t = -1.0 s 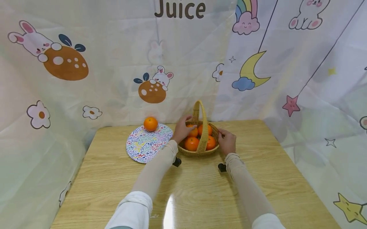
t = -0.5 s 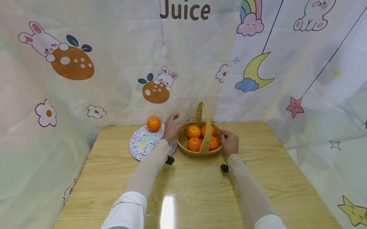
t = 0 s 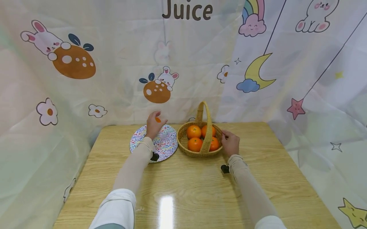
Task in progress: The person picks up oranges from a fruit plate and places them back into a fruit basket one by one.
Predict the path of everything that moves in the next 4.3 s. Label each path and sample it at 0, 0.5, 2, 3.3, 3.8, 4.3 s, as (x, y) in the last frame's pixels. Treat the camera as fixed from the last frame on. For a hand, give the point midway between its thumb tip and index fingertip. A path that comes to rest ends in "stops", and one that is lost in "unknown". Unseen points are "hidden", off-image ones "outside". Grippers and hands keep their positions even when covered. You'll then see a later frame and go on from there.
round orange: (156, 123) (155, 124) (155, 124) (174, 120) (184, 123) (195, 127)
left hand: (164, 116) (156, 118) (155, 123) (175, 118) (186, 121) (197, 125)

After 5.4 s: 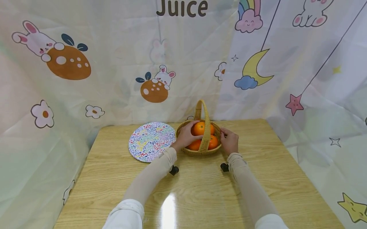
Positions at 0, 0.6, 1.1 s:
left hand: (203, 128) (202, 129) (194, 128)

